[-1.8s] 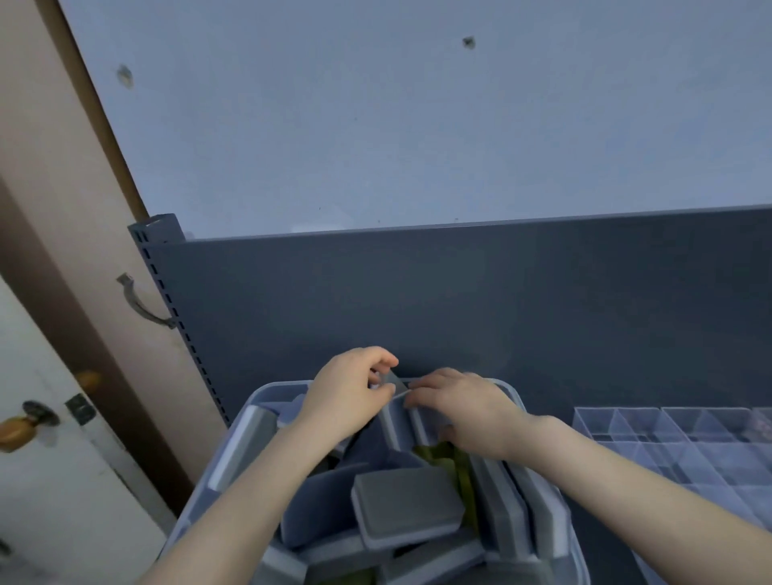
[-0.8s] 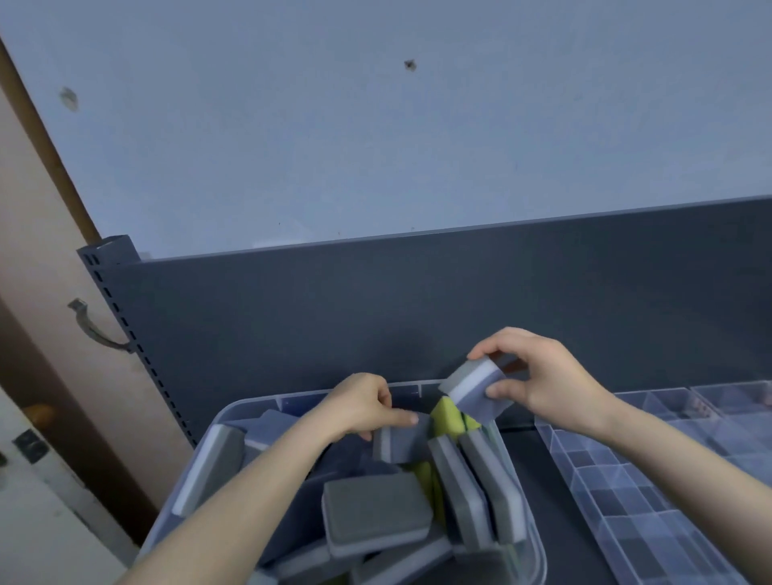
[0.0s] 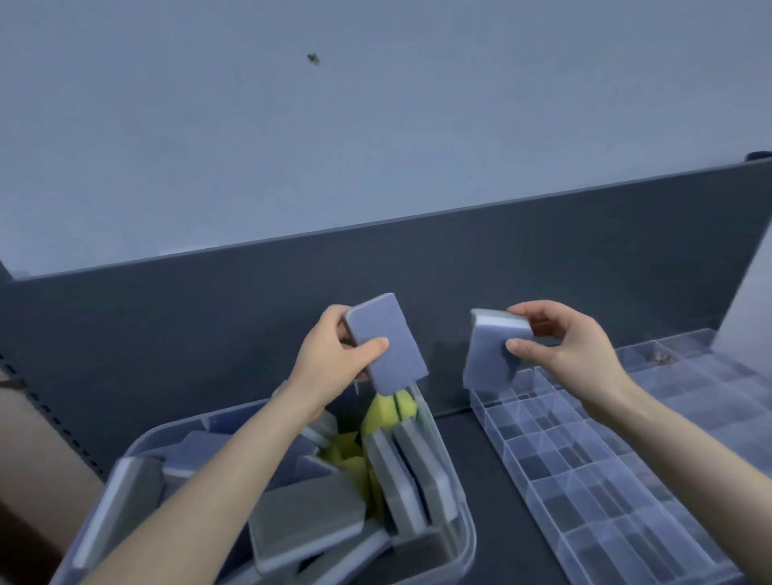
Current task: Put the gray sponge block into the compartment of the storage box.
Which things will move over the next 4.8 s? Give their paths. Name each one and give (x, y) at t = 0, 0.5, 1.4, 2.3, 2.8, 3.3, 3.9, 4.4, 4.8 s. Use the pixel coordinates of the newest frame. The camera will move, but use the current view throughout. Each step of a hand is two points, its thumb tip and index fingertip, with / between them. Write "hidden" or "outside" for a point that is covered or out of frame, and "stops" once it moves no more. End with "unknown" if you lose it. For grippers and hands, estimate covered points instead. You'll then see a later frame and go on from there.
gray sponge block: (386, 343) (497, 337) (510, 372) (500, 389) (501, 381) stops
gray sponge block: (495, 350) (557, 340) (537, 369) (520, 384) (530, 372) stops
gray sponge block: (394, 480) (394, 480) (394, 480) (394, 480) (394, 480) (394, 480) (394, 480) (376, 495) (355, 464)
gray sponge block: (425, 470) (425, 470) (425, 470) (425, 470) (425, 470) (425, 470) (425, 470) (409, 477) (395, 465)
left hand: (382, 340)/(365, 320) (491, 325)/(478, 299) (504, 375)/(502, 355) (497, 395)/(490, 373) (483, 379)/(474, 364) (400, 406)/(400, 391) (381, 414)/(371, 417) (379, 429)/(376, 423) (348, 410)/(355, 383)
right hand: (507, 344)/(508, 316) (574, 338)/(577, 314) (560, 364)/(544, 343) (553, 378)/(535, 376) (543, 370)/(520, 347) (482, 401)/(456, 378) (435, 426)/(408, 400) (414, 448)/(398, 402) (399, 440)/(405, 413)

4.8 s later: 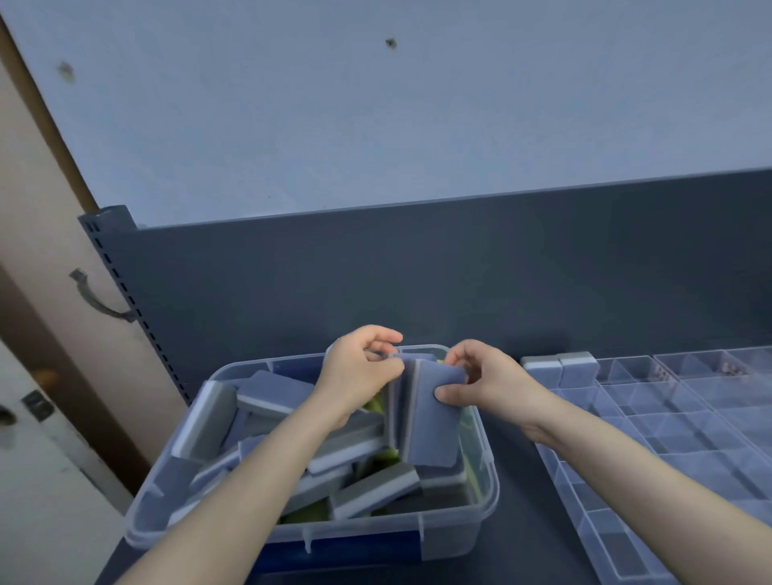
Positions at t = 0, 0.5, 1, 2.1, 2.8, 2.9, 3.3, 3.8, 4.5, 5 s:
gray sponge block: (397, 404) (378, 330) (454, 358) (567, 370) (571, 388) (571, 388) (569, 395) (561, 399) stops
gray sponge block: (432, 413) (466, 385) (518, 361) (623, 371) (610, 385) (608, 386) (603, 392) (593, 396) (597, 396) (600, 396)
left hand: (394, 363)/(402, 341) (354, 344)/(360, 326) (457, 343)/(449, 318) (559, 373)/(550, 353) (556, 381)/(556, 353) (553, 381)/(557, 357) (550, 399)/(557, 392) (552, 405)/(551, 389) (526, 388)/(517, 362) (390, 411)/(380, 383)
right hand: (438, 393)/(445, 372) (481, 373)/(478, 357) (533, 355)/(535, 330) (638, 377)/(630, 346) (619, 382)/(597, 366) (617, 383)/(598, 370) (617, 396)/(599, 386) (612, 401)/(590, 395) (583, 382)/(559, 355) (486, 408)/(460, 381)

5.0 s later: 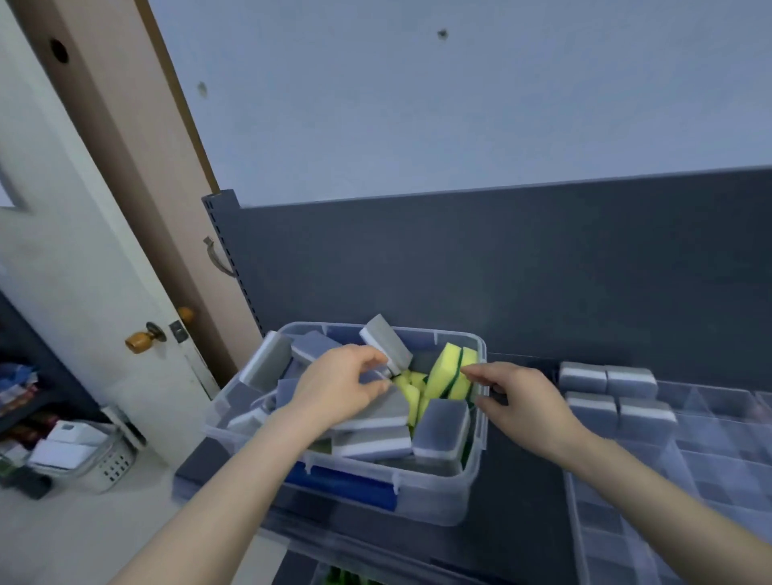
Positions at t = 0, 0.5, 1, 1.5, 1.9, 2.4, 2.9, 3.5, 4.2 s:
gray sponge block: (376, 409) (361, 388) (362, 354) (353, 350) (295, 328) (265, 334) (273, 317) (395, 321) (591, 398)
gray sponge block: (287, 392) (287, 392) (287, 392) (287, 392) (287, 392) (307, 397) (324, 371) (492, 367) (703, 414)
left hand: (387, 378)/(388, 354) (366, 400)/(365, 355) (343, 339)/(368, 351) (352, 328)/(353, 308) (293, 314)/(286, 298) (264, 321)/(257, 306) (266, 305)/(260, 291) (386, 317)/(372, 295) (577, 398)/(558, 370)
right hand: (481, 396)/(461, 367) (424, 401)/(411, 372) (388, 356)/(398, 333) (373, 343)/(380, 306) (374, 380)/(369, 358) (331, 400)/(329, 370) (355, 377)/(357, 351) (527, 390)/(542, 355) (727, 432)/(741, 398)

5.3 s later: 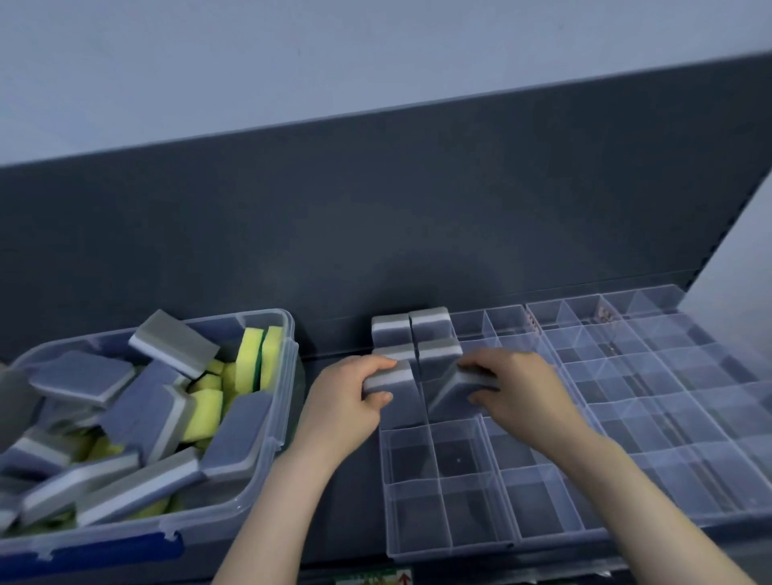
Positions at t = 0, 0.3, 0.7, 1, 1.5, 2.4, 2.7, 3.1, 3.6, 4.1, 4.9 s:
gray sponge block: (396, 392) (404, 397) stops
gray sponge block: (462, 392) (450, 393) stops
gray sponge block: (157, 425) (157, 425) (157, 425) (157, 425) (157, 425) (157, 425) (157, 425) (157, 425) (157, 428) (146, 433) (126, 377)
gray sponge block: (238, 434) (238, 434) (238, 434) (238, 434) (238, 434) (238, 434) (238, 434) (237, 451) (219, 456) (202, 419) (171, 394)
left hand: (386, 390)/(396, 356) (395, 392)/(407, 366) (394, 403)/(406, 379) (392, 406)/(405, 386) (397, 405)/(393, 360) (110, 415)/(125, 383) (110, 405)/(129, 376) (150, 400)/(169, 376) (142, 401)/(189, 375) (116, 413)/(158, 402) (133, 383)/(128, 366)
right hand: (477, 392)/(456, 359) (468, 382)/(438, 362) (457, 398)/(431, 379) (456, 403)/(432, 379) (447, 385)/(428, 354) (241, 404)/(223, 371) (221, 412)/(209, 390) (224, 456)/(243, 421) (207, 452)/(221, 402) (194, 408)/(206, 359) (179, 391)/(190, 350)

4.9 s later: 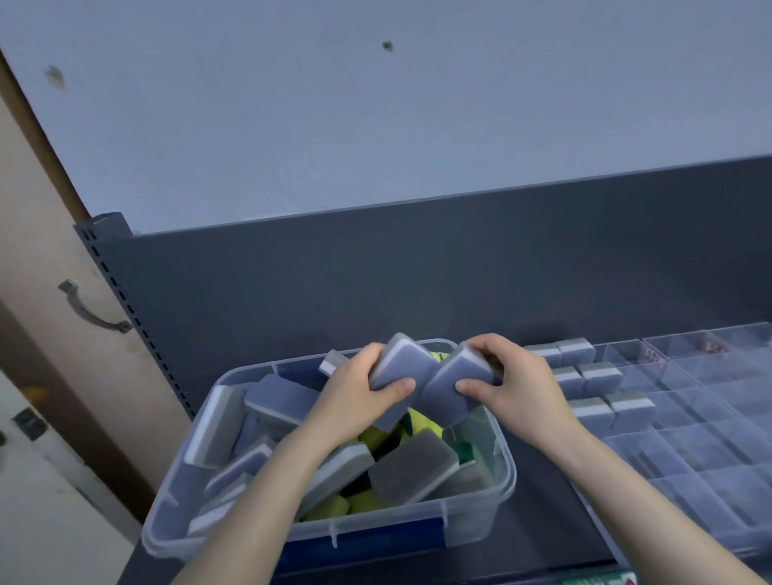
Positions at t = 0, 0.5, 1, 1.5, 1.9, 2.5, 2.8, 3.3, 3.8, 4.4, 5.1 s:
gray sponge block: (398, 376) (476, 366) (612, 396) (608, 439) (632, 440) (619, 457) stops
gray sponge block: (456, 385) (578, 374) (699, 400) (693, 430) (684, 437) (673, 443) (658, 451) (655, 453) (661, 449) stops
left hand: (411, 379)/(396, 368) (483, 359)/(471, 323) (606, 390)/(588, 364) (607, 443)/(593, 411) (644, 442)/(627, 405) (627, 462)/(616, 442) (622, 460)/(613, 443) (619, 462)/(616, 450) (619, 452)/(595, 412) (450, 437)/(445, 408) (364, 422)/(366, 398)
right hand: (459, 384)/(463, 351) (590, 374)/(597, 342) (707, 399)/(703, 366) (705, 434)/(688, 398) (695, 440)/(665, 408) (692, 448)/(665, 434) (673, 454)/(642, 437) (666, 456)/(635, 435) (673, 439)/(645, 398) (554, 427)/(528, 389) (416, 469)/(422, 428)

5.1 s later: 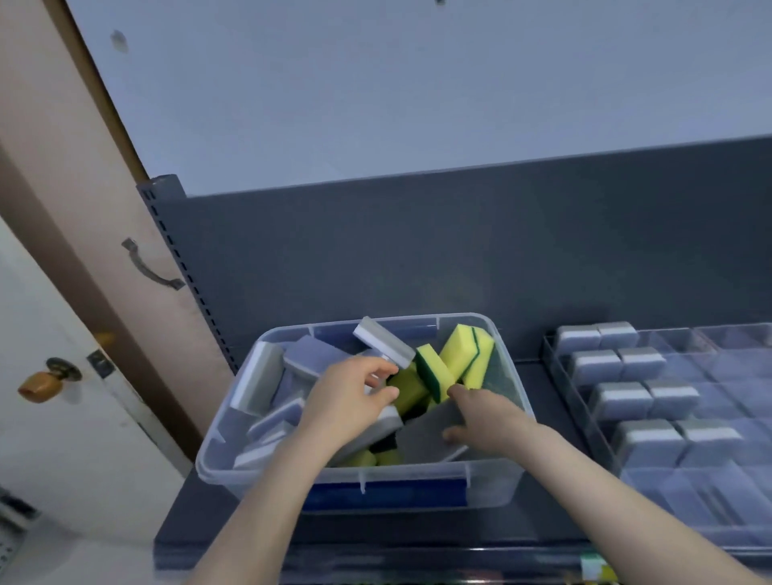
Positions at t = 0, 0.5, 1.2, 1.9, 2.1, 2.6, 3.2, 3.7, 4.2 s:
gray sponge block: (431, 434) (437, 363) (338, 343) (336, 338) (348, 338) (391, 336) (520, 342) (656, 389) (687, 449)
gray sponge block: (374, 431) (374, 431) (374, 431) (393, 411) (416, 393) (474, 359) (619, 364) (764, 400) outside
left hand: (396, 383)/(399, 362) (370, 341)/(383, 353) (319, 333)/(303, 313) (318, 330)/(303, 306) (331, 331)/(317, 303) (385, 336)/(376, 306) (509, 341)/(503, 315) (641, 382)/(644, 357) (677, 443)/(673, 405)
right hand: (443, 433)/(451, 397) (463, 378)/(450, 351) (400, 386)/(404, 389) (419, 412)/(411, 393) (434, 390)/(431, 372) (486, 368)/(482, 340) (626, 369)/(636, 332) outside outside

